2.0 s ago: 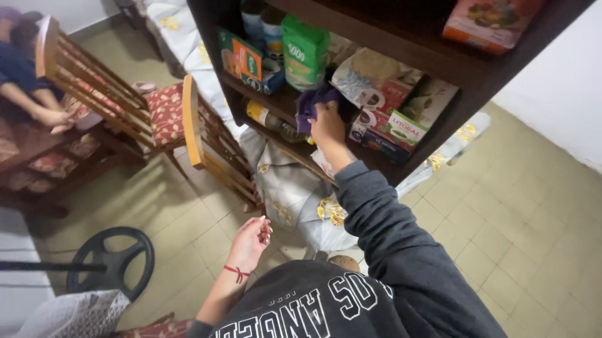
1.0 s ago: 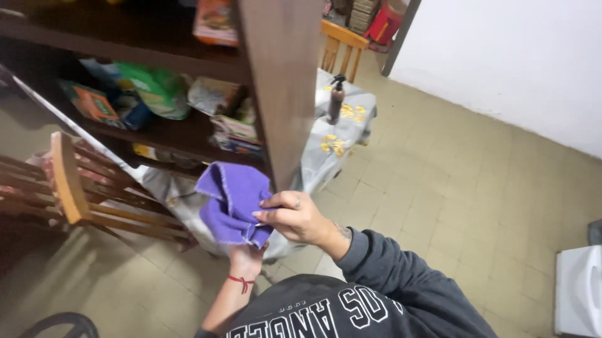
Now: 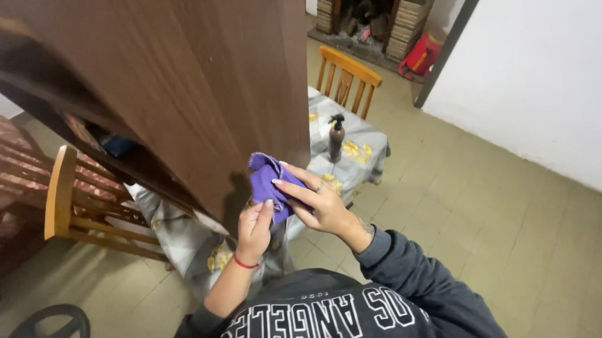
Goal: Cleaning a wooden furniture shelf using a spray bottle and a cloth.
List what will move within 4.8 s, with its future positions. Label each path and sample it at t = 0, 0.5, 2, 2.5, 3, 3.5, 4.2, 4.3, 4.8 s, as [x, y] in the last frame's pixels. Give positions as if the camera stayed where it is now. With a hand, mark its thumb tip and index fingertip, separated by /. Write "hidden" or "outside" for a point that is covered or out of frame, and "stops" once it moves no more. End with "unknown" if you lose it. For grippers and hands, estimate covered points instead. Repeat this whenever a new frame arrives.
purple cleaning cloth: [270, 186] [311, 17] [249, 78] outside [252, 65] outside outside outside [93, 116]
left hand: [270, 202]/[282, 197] [261, 178]/[267, 165] [236, 175]/[211, 160] [230, 175]/[208, 162] [231, 175]/[207, 161] [228, 175]/[202, 162] [215, 179]/[182, 166] [217, 179]/[184, 167] [216, 186]/[178, 183]
right hand: [291, 201]/[278, 184] [309, 33]/[313, 3] [258, 116]/[251, 91] outside [263, 96]/[249, 77] outside [214, 48]/[189, 11] outside [154, 127]/[106, 115]

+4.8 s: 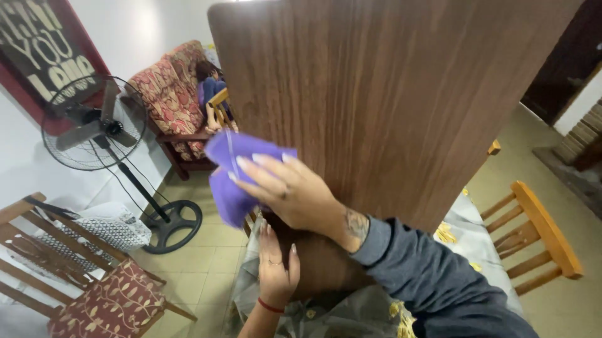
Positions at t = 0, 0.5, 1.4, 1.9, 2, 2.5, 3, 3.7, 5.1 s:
purple cleaning cloth: [237, 171] [472, 129] [286, 244] [450, 231] [451, 238] [367, 241] [312, 263] [383, 289] [389, 291]
left hand: [293, 248]/[270, 227] [291, 260]/[267, 241] [294, 291]/[278, 268] [289, 288]/[264, 267] [290, 288]/[265, 266] [292, 295]/[270, 268] [285, 302]/[266, 268] [278, 299]/[260, 265] [279, 303]/[262, 268]
right hand: [267, 194]/[241, 176] [432, 153]/[468, 123] [306, 258]/[291, 245] [427, 234]/[453, 225] [427, 242]/[424, 241] [355, 253]/[382, 237] [318, 276]/[311, 269] [388, 283]/[379, 281] [373, 286]/[372, 289]

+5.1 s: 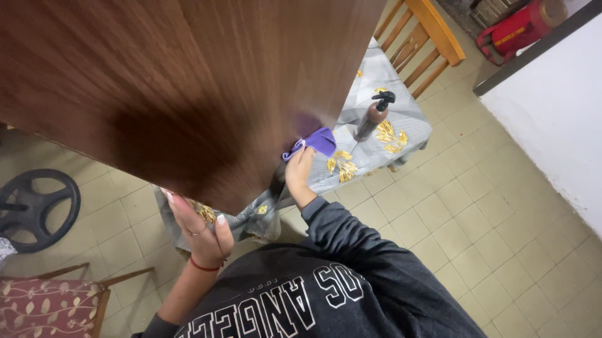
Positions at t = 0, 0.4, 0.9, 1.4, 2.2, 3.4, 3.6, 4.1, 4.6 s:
purple cleaning cloth: [315, 143] [298, 156] [247, 130] [263, 144] [282, 166] [241, 211] [257, 203] [281, 87] [270, 189]
left hand: [219, 216]/[173, 196] [218, 215]/[174, 191] [219, 224]/[178, 196] [219, 228]/[178, 205] [216, 231]/[173, 213] [204, 235]/[162, 215] [207, 233]/[165, 218] [228, 216]/[187, 208] [241, 222]/[197, 220]
right hand: [301, 145]/[300, 148] [296, 151]/[291, 153] [239, 156]/[249, 128] [262, 154]/[258, 145] [286, 158]/[275, 161] [255, 216]/[236, 216] [273, 201]/[255, 203] [296, 103]/[278, 95] [288, 184]/[270, 186]

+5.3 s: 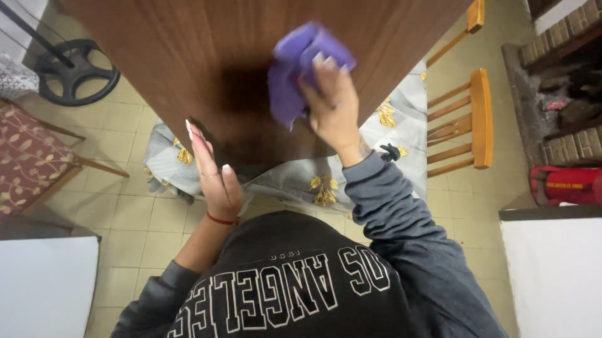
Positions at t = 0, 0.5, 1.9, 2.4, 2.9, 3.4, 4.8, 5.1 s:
purple cleaning cloth: [303, 68] [327, 96] outside [221, 119] [442, 0] [162, 61] outside outside
left hand: [225, 165]/[191, 134] [238, 161]/[206, 129] [188, 152]/[166, 125] [163, 133]/[139, 103] [171, 130]/[148, 98] [183, 129]/[178, 104] [169, 119]/[145, 89] [164, 115]/[138, 80]
right hand: [307, 93]/[320, 68] [324, 115]/[322, 102] [302, 25]/outside [243, 135]/[222, 125] [400, 24]/outside [198, 85]/[173, 64] [142, 12]/outside outside

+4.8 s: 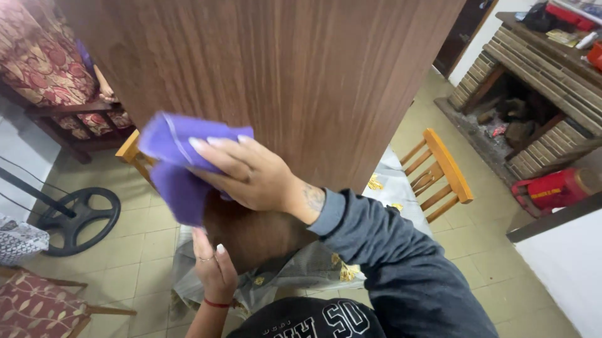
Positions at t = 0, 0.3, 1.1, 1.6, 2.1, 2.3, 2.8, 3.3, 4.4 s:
purple cleaning cloth: [186, 161] [335, 65] [178, 53] [278, 82] [381, 150] [381, 174] [405, 218] [360, 240] [330, 263]
brown spray bottle with black trigger: [387, 221] [387, 221] [387, 221] [387, 221] [387, 221] [387, 221] [387, 221] [387, 221] [372, 233]
left hand: [219, 247]/[197, 228] [218, 246]/[194, 224] [225, 248]/[201, 226] [218, 245]/[197, 222] [214, 247]/[189, 222] [194, 254]/[167, 229] [311, 246]/[317, 231] [353, 236]/[354, 234] [329, 269]/[323, 263]
right hand: [219, 179]/[194, 166] [332, 103]/[329, 67] [217, 87]/[185, 39] [286, 113]/[273, 92] [361, 163]/[371, 145] [366, 189]/[371, 178] [406, 224]/[406, 204] [374, 247]/[372, 231] [370, 235]/[375, 225]

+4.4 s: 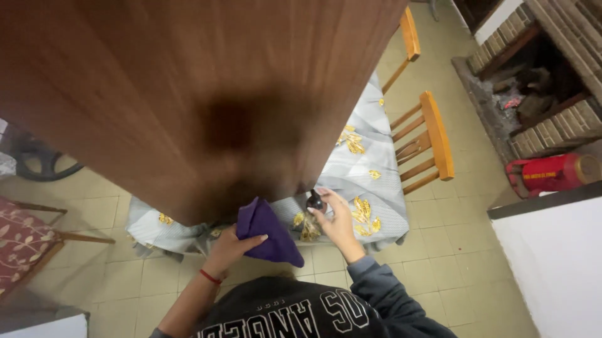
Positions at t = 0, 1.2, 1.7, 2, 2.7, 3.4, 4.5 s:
purple cleaning cloth: [266, 232] [8, 305] outside outside outside [54, 14] outside
brown spray bottle with black trigger: [316, 207] [55, 253] outside [3, 138] [7, 42] outside outside
left hand: [263, 238]/[260, 231] outside/[8, 301] outside outside outside [46, 9]/[54, 11] outside
right hand: [312, 209]/[320, 199] [37, 261]/[38, 243] outside outside outside outside outside

